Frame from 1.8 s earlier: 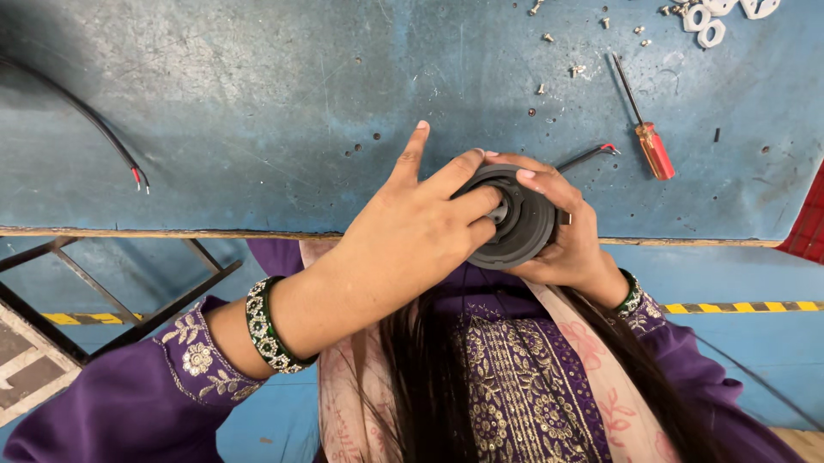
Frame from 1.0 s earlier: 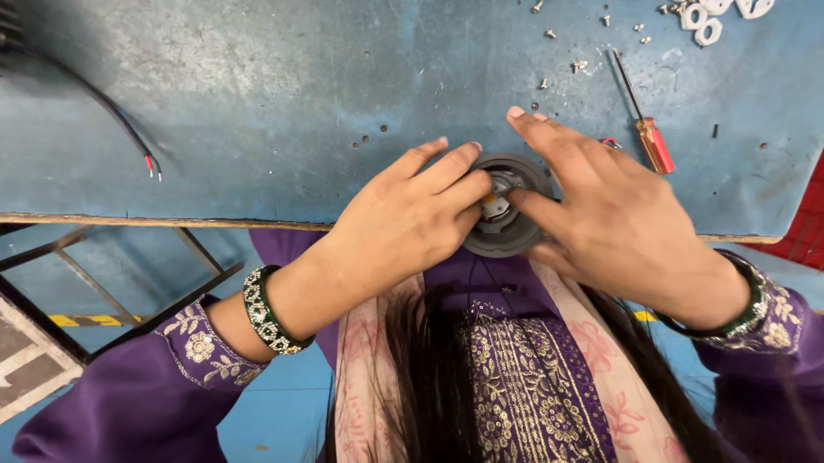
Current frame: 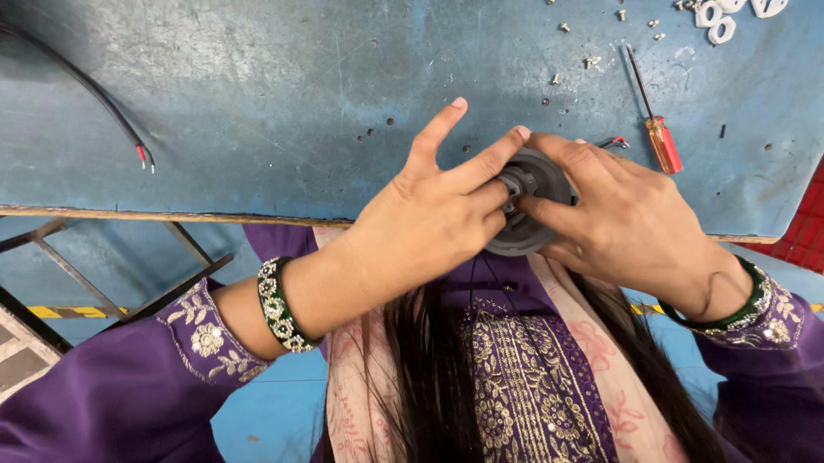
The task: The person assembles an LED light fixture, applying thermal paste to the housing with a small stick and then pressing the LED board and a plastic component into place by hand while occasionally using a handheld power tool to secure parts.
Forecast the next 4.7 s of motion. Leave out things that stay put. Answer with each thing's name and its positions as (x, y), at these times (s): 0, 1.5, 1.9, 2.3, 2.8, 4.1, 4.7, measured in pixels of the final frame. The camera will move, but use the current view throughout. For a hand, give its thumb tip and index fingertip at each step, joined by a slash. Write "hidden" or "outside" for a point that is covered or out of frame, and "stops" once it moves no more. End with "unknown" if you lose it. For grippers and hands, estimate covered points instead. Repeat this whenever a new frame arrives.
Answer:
round dark grey light housing with cable: (520, 202) (520, 209) (530, 209) (530, 209) (530, 210) (534, 200) (539, 196)
white round LED holder: (509, 195) (511, 199) (521, 199) (523, 197) (525, 198) (528, 190) (540, 185)
left hand: (481, 219)/(483, 208) (478, 228)/(478, 218) (485, 233)/(486, 216) (489, 231)/(489, 216) (491, 230)/(496, 213) (492, 226)/(497, 209) (500, 219)/(518, 198)
right hand: (542, 241)/(529, 200) (492, 244)/(561, 162) (515, 252)/(554, 148) (517, 256)/(538, 157) (515, 251)/(540, 158) (549, 243)/(572, 140) (730, 30)/(738, 14)

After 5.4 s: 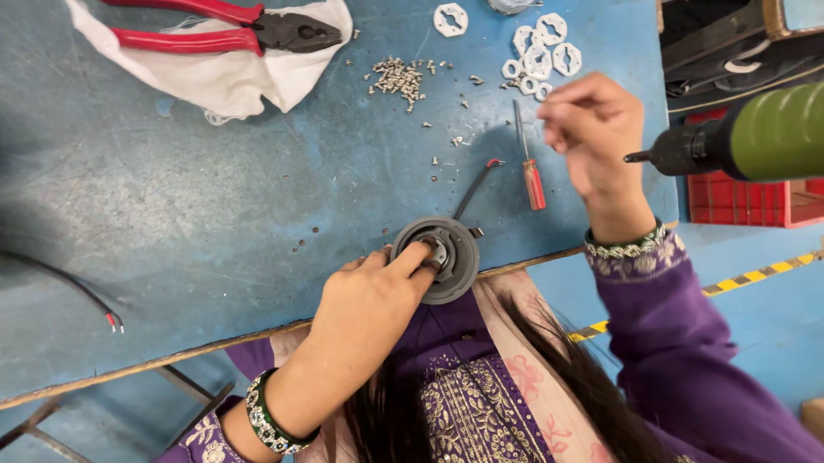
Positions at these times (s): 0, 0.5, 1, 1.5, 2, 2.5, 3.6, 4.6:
green electric screwdriver: (760, 136) (760, 136) (760, 136) (760, 136) (760, 136) (760, 136) (701, 109) (723, 115)
small silver screw: hidden (617, 127) (622, 107) (591, 132) (594, 130) (597, 128) (561, 153) (578, 155)
right hand: (555, 111)/(560, 109) (614, 137)/(621, 122) (630, 114)/(640, 103) (591, 143)/(592, 137) (612, 143)/(624, 133) (591, 126)/(610, 108) (558, 144)/(583, 126) (577, 152)/(622, 113)

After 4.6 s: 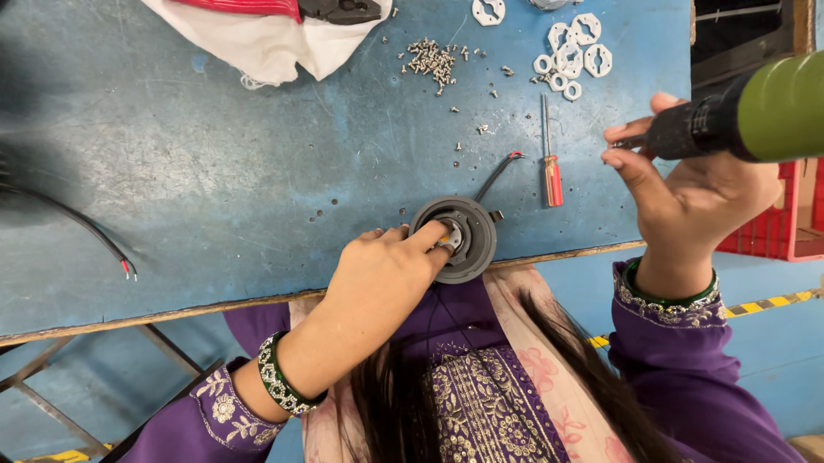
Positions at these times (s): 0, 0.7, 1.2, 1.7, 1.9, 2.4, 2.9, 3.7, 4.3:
green electric screwdriver: (760, 116) (795, 72) outside (678, 191) (602, 243) (555, 250) (539, 244) (534, 236) (535, 243)
small silver screw: (610, 145) (639, 118) (695, 104) (529, 203) (465, 246) (417, 255) hidden hidden hidden
left hand: (421, 268)/(433, 254) (421, 270)/(435, 258) (424, 262)/(439, 251) (428, 258)/(428, 259) (426, 256)/(423, 260) (423, 253)/(425, 242) (425, 253)/(426, 241) (426, 258)/(425, 251) (430, 251)/(436, 225)
right hand: (608, 142)/(659, 105) (813, 117)/outside outside (810, 244)/(782, 229) (735, 263)/(717, 263) (595, 268)/(610, 225) (653, 252)/(557, 215) (631, 238)/(529, 218) (650, 281)/(526, 230)

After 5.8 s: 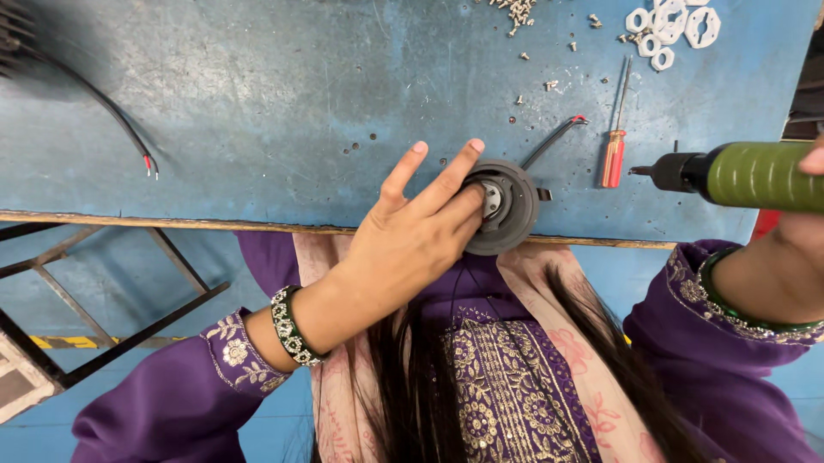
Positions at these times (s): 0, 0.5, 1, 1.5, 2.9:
green electric screwdriver: (753, 175) (738, 188) (723, 201) (714, 202) (725, 204)
left hand: (459, 223)/(474, 198) (465, 227)/(471, 213) (457, 239)/(501, 151) (478, 191)/(495, 171) (511, 113)/(511, 93)
right hand: (788, 184)/(800, 195) outside/(822, 206) outside/(793, 224) outside/(775, 224) outside/(804, 219)

